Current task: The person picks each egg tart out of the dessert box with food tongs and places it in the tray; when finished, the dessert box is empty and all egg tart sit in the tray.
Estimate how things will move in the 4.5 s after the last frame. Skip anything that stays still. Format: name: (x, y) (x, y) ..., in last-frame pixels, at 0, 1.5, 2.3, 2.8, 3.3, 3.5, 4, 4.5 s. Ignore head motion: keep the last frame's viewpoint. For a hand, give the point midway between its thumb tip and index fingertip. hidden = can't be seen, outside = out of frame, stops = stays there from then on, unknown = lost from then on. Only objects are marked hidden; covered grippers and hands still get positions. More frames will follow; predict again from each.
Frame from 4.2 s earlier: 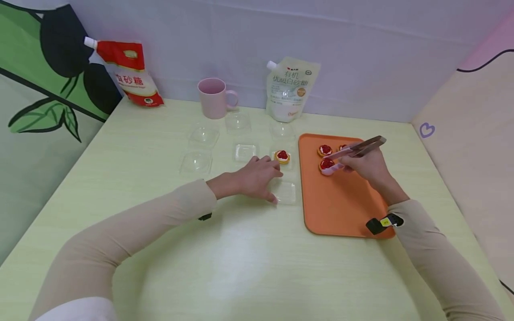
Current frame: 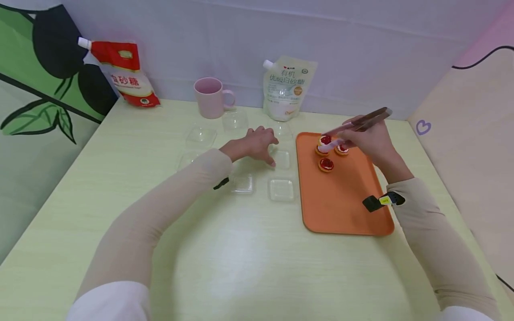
metal tongs with pink tips: (356, 127) (373, 150) (374, 144) (350, 136) (353, 132) (353, 132) (375, 141) (396, 163)
egg tart with red and white topping: (325, 142) (343, 164) stops
right hand: (332, 129) (353, 148) (357, 140) (354, 136) (345, 136) (344, 135) (367, 140) (388, 162)

